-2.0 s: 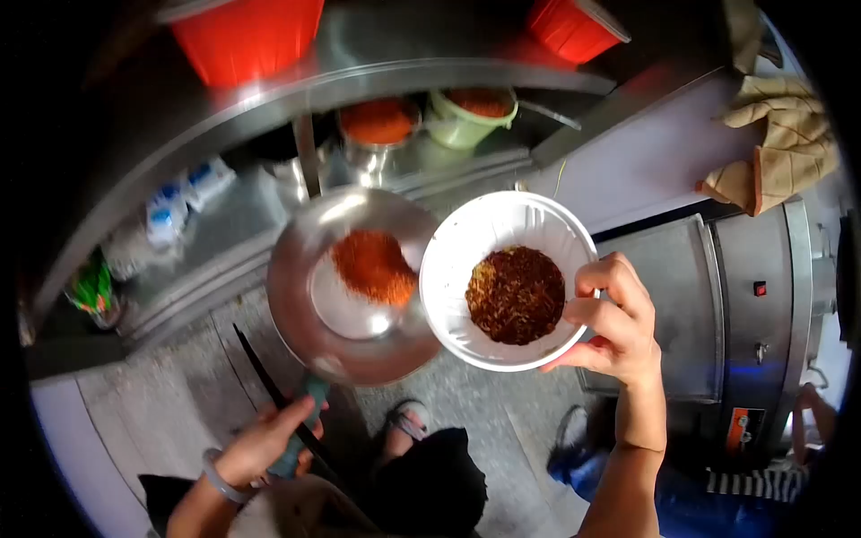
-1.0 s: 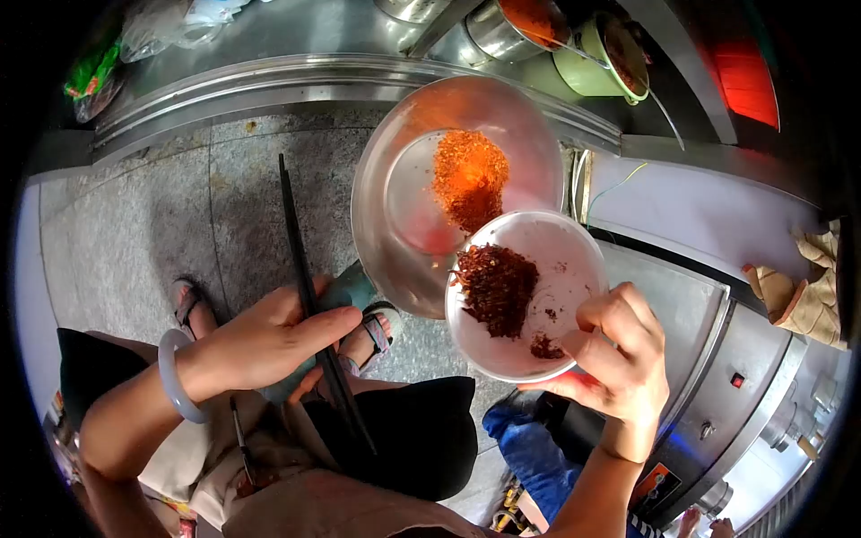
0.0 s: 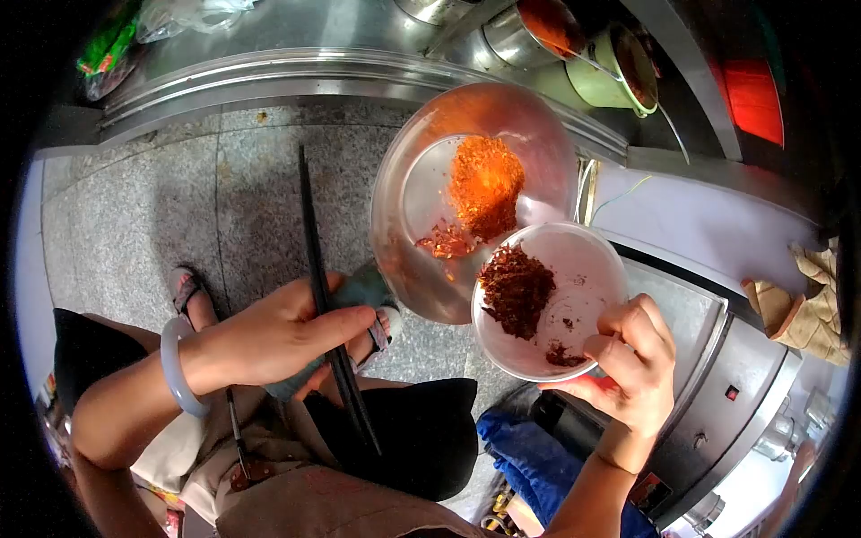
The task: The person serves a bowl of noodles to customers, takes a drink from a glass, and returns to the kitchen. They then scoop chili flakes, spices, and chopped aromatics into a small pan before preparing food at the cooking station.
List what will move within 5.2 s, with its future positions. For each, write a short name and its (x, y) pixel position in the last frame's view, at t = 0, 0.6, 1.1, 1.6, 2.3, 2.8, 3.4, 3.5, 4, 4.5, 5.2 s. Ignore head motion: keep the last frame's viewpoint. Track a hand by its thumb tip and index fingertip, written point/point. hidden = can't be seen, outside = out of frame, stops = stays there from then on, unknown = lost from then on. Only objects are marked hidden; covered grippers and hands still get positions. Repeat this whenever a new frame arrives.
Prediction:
steel pan with teal handle: (474, 202) (474, 204) (474, 203) (482, 182) (506, 181) (504, 171) (498, 156) (494, 156) (497, 165) (474, 206) (473, 222)
pair of black chopsticks: (330, 315) (329, 317) (328, 316) (315, 299) (314, 285) (315, 277) (303, 262) (301, 264) (314, 278) (322, 314) (317, 328)
medium red bowl of dark dried spices: (550, 301) (554, 305) (556, 303) (591, 260) (745, 38) (745, 57) stops
small red bowl of chili pieces: (753, 98) (753, 98) (753, 98) (753, 98) (753, 98) (753, 98) (753, 98) (753, 98) (792, 168) (613, 287) (601, 278)
left hand: (372, 317)/(357, 326) (370, 312)/(362, 330) (373, 316)/(359, 326) (360, 300)/(343, 318) (361, 293)/(360, 303) (360, 283)/(361, 301) (356, 279)/(343, 289) (350, 292)/(336, 303) (361, 274)/(352, 287) (364, 304)/(349, 324) (361, 327)/(357, 323)
right hand: (554, 385)/(596, 356) (558, 385)/(601, 352) (559, 386)/(602, 351) (600, 351)/(637, 311) (792, 93)/(795, 96) unknown

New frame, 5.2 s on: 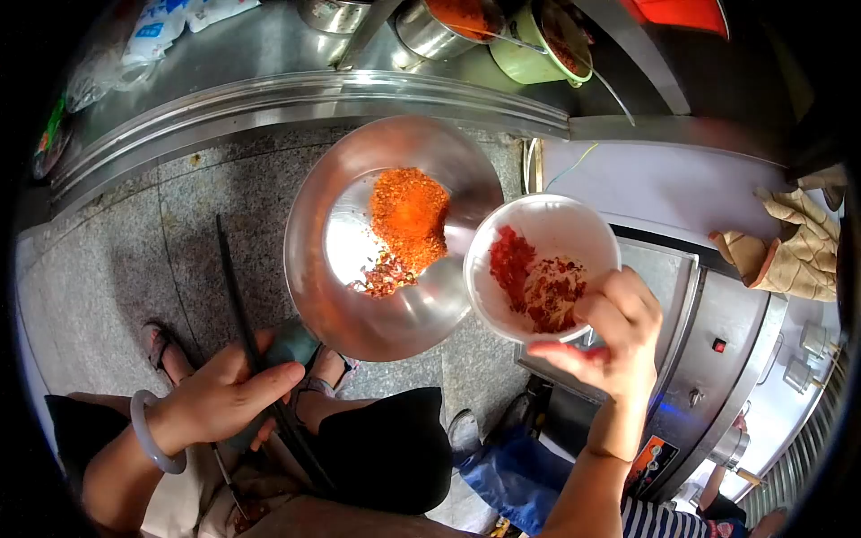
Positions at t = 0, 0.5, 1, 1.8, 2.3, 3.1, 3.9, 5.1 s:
steel pan with teal handle: (393, 238) (395, 240) (393, 243) (394, 243) (397, 241) (424, 247) (655, 443) hidden
pair of black chopsticks: (262, 373) (263, 371) (262, 373) (263, 374) (263, 372) (244, 386) outside hidden
small red bowl of chili pieces: (542, 269) (526, 269) (525, 265) (530, 265) (540, 264) (754, 79) hidden hidden
left hand: (299, 366)/(300, 359) (301, 368)/(295, 370) (302, 372)/(296, 378) (302, 371)/(298, 374) (302, 373)/(300, 370) (292, 393)/(286, 429) outside unknown
right hand: (533, 347)/(585, 315) (522, 345)/(574, 308) (525, 340)/(576, 311) (532, 341)/(584, 310) (536, 343)/(589, 307) (751, 91)/(743, 99) (812, 264)/(817, 251) unknown

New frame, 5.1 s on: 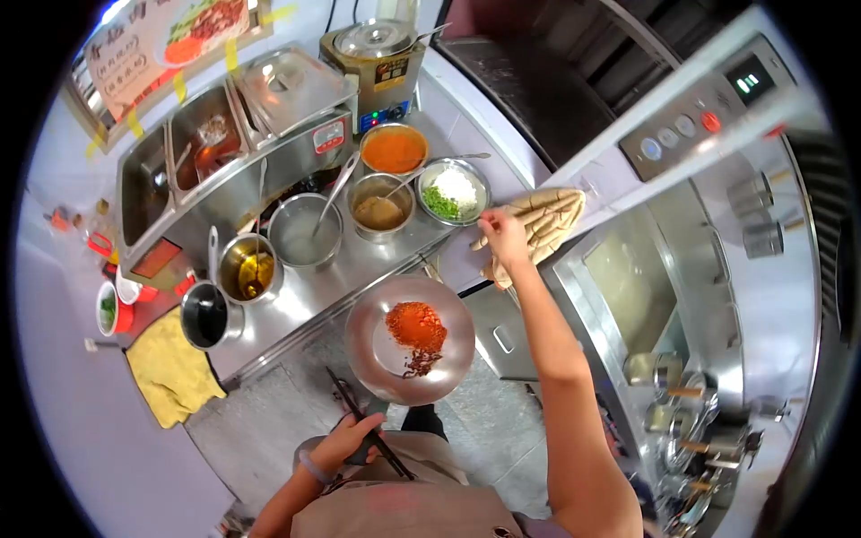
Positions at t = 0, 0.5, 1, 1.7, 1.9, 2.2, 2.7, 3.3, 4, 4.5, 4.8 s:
steel pan with teal handle: (410, 340) (432, 310) (434, 296) (435, 288) (436, 288) (435, 288) (434, 285) (445, 284) (494, 388) (510, 525) outside
pair of black chopsticks: (369, 429) (416, 397) (429, 389) (435, 381) (438, 380) (436, 380) (434, 378) (424, 382) (399, 443) (423, 526) outside
pinch of chopped white scallion: hidden hidden (457, 181) (444, 233) (437, 260) (441, 268) (437, 268) (452, 265) (514, 383) (516, 503) outside
left hand: (381, 413)/(383, 420) (432, 386)/(434, 393) (440, 374)/(441, 382) (443, 364)/(444, 376) (445, 363)/(447, 374) (444, 362)/(446, 378) (443, 361)/(445, 377) (437, 366)/(437, 378) (421, 433)/(413, 441) (446, 527)/(434, 529) outside
right hand: (485, 221)/(485, 214) (454, 187)/(441, 171) (457, 181)/(453, 174) (451, 231)/(442, 223) (442, 261)/(433, 253) (448, 270)/(433, 258) (455, 256)/(438, 249) (472, 255)/(463, 245) (522, 400)/(530, 395) (526, 531)/(534, 529) outside

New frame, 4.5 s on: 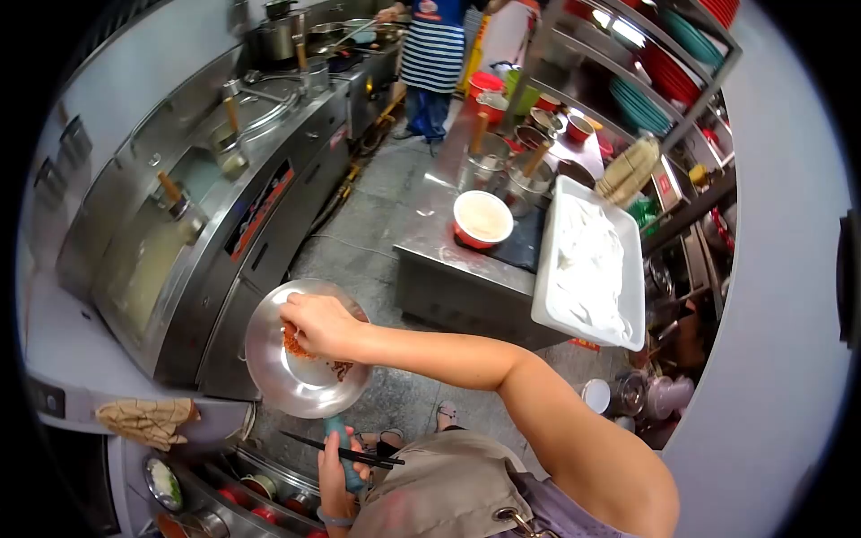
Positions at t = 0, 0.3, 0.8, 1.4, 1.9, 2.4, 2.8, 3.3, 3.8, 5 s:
steel pan with teal handle: (308, 350) (400, 315) (445, 262) (375, 162) (385, 103) (419, 90) (440, 101) (444, 100) stops
pair of black chopsticks: (343, 452) (405, 426) (424, 365) (344, 228) (346, 127) (375, 94) (396, 95) (404, 86) stops
pinch of chopped white scallion: (273, 373) (340, 326) (457, 245) (386, 153) (396, 100) (427, 90) (449, 103) (453, 103) stops
left hand: (332, 430)/(348, 430) (399, 401)/(414, 404) (423, 337)/(438, 349) (345, 203)/(355, 216) (354, 117)/(358, 127) (387, 89)/(384, 96) (407, 94)/(404, 99) (414, 87)/(411, 92) stops
right hand: (303, 333)/(295, 327) (397, 294)/(388, 288) (512, 251)/(507, 238) (428, 173)/(428, 170) (446, 112)/(447, 114) (461, 121)/(464, 129) (468, 135)/(466, 139) (473, 130)/(471, 134) (470, 125)/(469, 128) (467, 138)/(464, 140)

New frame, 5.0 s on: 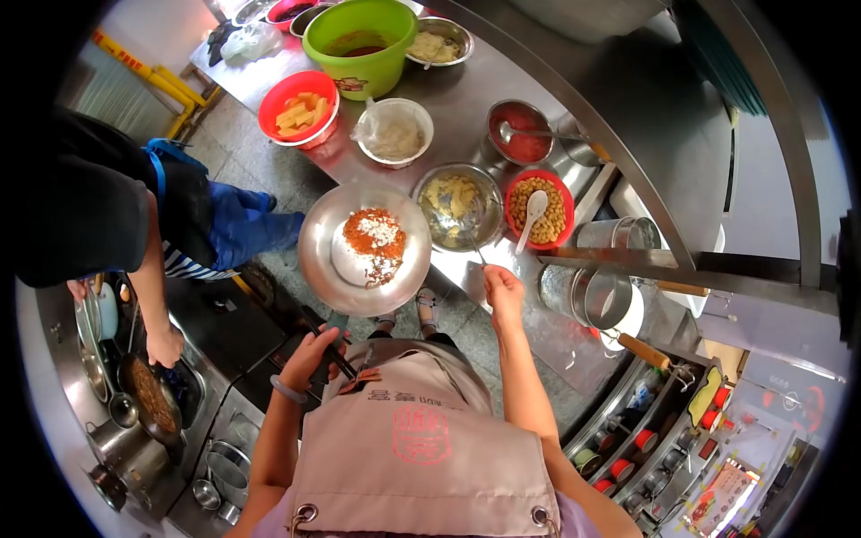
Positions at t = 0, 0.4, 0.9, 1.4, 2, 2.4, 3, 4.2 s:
pair of black chopsticks: (332, 351) (335, 355) (337, 358) (340, 357) (327, 345) (324, 344) stops
pinch of chopped white scallion: (377, 230) (379, 233) (378, 235) (378, 232) (375, 230) (368, 230) (365, 231) (355, 222)
long metal spoon: (476, 246) (480, 244) (486, 246) (485, 242) (423, 243) (414, 248) (410, 247) (411, 232)
right hand: (489, 266)/(484, 267) (492, 264)/(487, 266) (496, 263)/(491, 265) (499, 261)/(493, 262) (459, 271)/(455, 268) (447, 268)/(448, 263) (446, 265)/(445, 257) (449, 249)/(448, 242)

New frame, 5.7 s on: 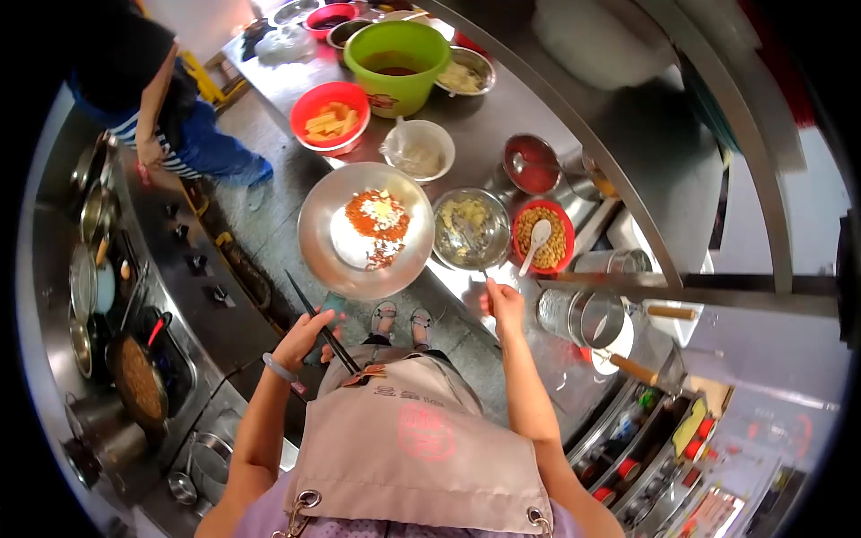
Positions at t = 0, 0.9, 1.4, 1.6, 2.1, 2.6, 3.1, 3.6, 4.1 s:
steel pan with teal handle: (366, 230) (440, 327) (620, 465) (657, 458) (693, 445) (716, 422) (729, 397) (715, 416) (706, 426)
pair of black chopsticks: (323, 327) (338, 488) outside (626, 499) (683, 449) (715, 418) (732, 394) (722, 396) (706, 415)
pinch of chopped white scallion: (379, 211) (473, 308) (631, 457) (664, 455) (696, 446) (717, 425) (728, 401) (714, 421) (706, 430)
left hand: (332, 310)/(340, 317) (357, 432)/(360, 429) (590, 520)/(571, 519) (639, 488)/(620, 490) (690, 443)/(681, 446) (717, 419)/(708, 421) (732, 396)/(725, 398) (721, 400)/(718, 400) (706, 417)/(702, 416)
right hand: (491, 275)/(486, 285) (561, 409)/(548, 404) (654, 477)/(651, 473) (689, 491)/(689, 488) (692, 454)/(694, 452) (702, 445)/(705, 446) (701, 407)/(706, 411) (692, 440)/(686, 447) (707, 422)/(705, 416)

